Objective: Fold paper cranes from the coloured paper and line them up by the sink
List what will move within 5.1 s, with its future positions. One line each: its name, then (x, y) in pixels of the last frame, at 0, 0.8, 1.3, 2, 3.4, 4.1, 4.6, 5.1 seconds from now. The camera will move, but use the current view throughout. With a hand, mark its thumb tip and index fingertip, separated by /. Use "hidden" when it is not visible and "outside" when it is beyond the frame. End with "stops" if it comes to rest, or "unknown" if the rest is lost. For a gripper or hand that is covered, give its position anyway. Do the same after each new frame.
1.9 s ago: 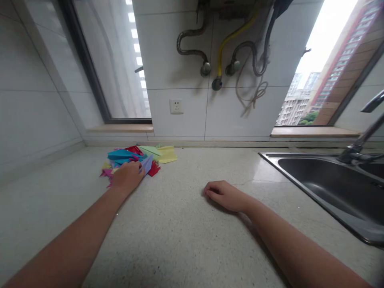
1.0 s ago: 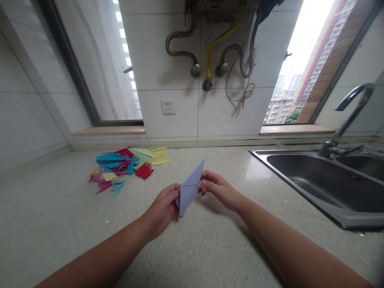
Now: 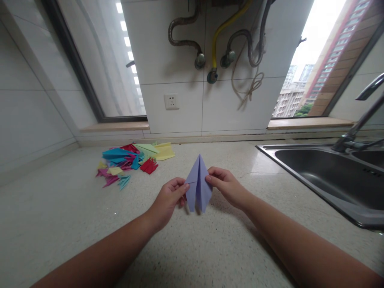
purple paper airplane: (199, 185) (201, 183) (199, 187) (201, 178) (236, 147) (205, 170) (199, 168) (198, 169)
left hand: (190, 185)/(189, 188) (184, 180)/(182, 183) (190, 187)/(189, 189) (194, 194)/(194, 194) (197, 198)/(195, 194) (192, 188)/(196, 193) (185, 181)/(195, 192) (185, 180)/(193, 192)
right hand: (205, 178)/(206, 182) (212, 169)/(212, 173) (207, 180)/(204, 186) (206, 177)/(203, 173) (236, 148)/(233, 157) (206, 172)/(206, 183) (208, 171)/(204, 177) (217, 168)/(215, 167)

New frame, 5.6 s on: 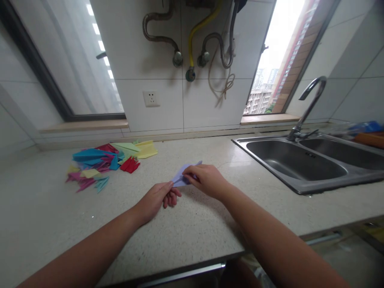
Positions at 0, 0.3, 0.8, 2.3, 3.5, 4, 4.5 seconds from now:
purple paper airplane: (182, 174) (185, 175) (230, 160) (254, 166) (254, 166) (244, 174) (253, 174)
left hand: (174, 181)/(179, 195) (177, 186)/(182, 199) (178, 189)/(183, 202) (182, 195)/(183, 203) stops
right hand: (186, 177)/(185, 175) (189, 178)/(188, 176) (238, 160)/(237, 159) (237, 171)/(234, 169) (221, 163)/(215, 160) (256, 172)/(251, 173) (218, 175)/(210, 173)

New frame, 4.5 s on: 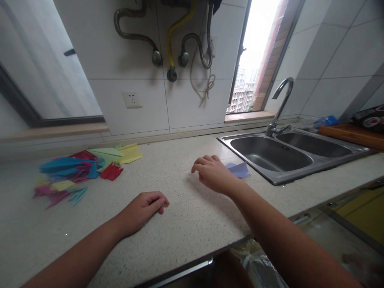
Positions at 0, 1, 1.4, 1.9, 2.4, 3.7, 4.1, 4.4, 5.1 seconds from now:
red paper crane: (111, 173) (111, 173) (111, 173) (111, 173) (111, 173) (111, 173) (111, 173) (113, 170) (137, 177)
left hand: (166, 199)/(167, 206) (161, 198)/(164, 203) (161, 199)/(165, 204) (161, 200)/(165, 204) (161, 200)/(165, 205) (161, 201)/(165, 205) (150, 191)/(154, 192) (112, 175)/(108, 164) (134, 181)/(134, 177)
right hand: (201, 174)/(194, 173) (161, 184)/(158, 185) (161, 185)/(157, 184) stops

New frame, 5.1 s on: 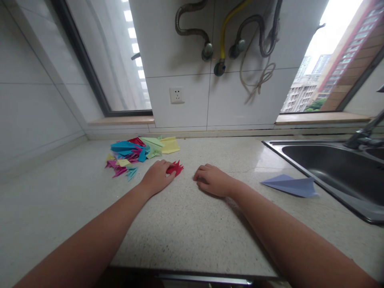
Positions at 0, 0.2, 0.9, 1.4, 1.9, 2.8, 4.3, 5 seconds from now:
red paper crane: (176, 169) (183, 174) (184, 178) (189, 169) (192, 164) (187, 171) (187, 166) (187, 166)
red paper crane: (171, 168) (174, 170) (176, 171) (154, 157) stops
left hand: (175, 172)/(174, 168) (179, 171)/(178, 166) (184, 175)/(181, 171) (153, 155)/(145, 147) (193, 176)/(190, 161) (186, 173)/(189, 171) (183, 167)/(184, 167) (189, 173)/(187, 167)
right hand: (200, 184)/(196, 181) (197, 180)/(195, 177) (187, 180)/(189, 176) (193, 173)/(192, 173) (197, 170)/(198, 165) (194, 173)/(193, 172) (189, 177)/(190, 170) (190, 175)/(189, 163)

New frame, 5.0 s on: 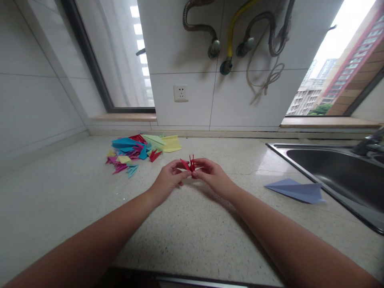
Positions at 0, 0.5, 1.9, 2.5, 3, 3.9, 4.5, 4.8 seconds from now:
red paper crane: (190, 166) (192, 168) (192, 169) (191, 172) (188, 173) (188, 177) (190, 171) (190, 172)
left hand: (191, 173)/(189, 166) (191, 172)/(187, 165) (192, 175)/(193, 171) (192, 173)/(191, 174) (187, 168)/(184, 174) (189, 171)/(188, 176) stops
right hand: (192, 174)/(191, 163) (196, 170)/(195, 164) (194, 171)/(194, 169) (194, 173)/(195, 175) (192, 178)/(194, 180) stops

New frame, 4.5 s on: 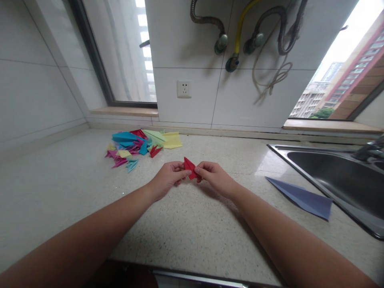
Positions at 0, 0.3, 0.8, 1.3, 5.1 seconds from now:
red paper crane: (190, 168) (191, 169) (193, 165) (192, 163) (266, 145)
left hand: (192, 172)/(192, 171) (192, 173)/(191, 172) (193, 172)/(191, 173) (190, 169)/(189, 170) (197, 175)/(193, 182)
right hand: (194, 169)/(196, 175) (194, 169)/(195, 176) (196, 166)/(197, 171) (196, 166)/(197, 171) (266, 153)/(263, 151)

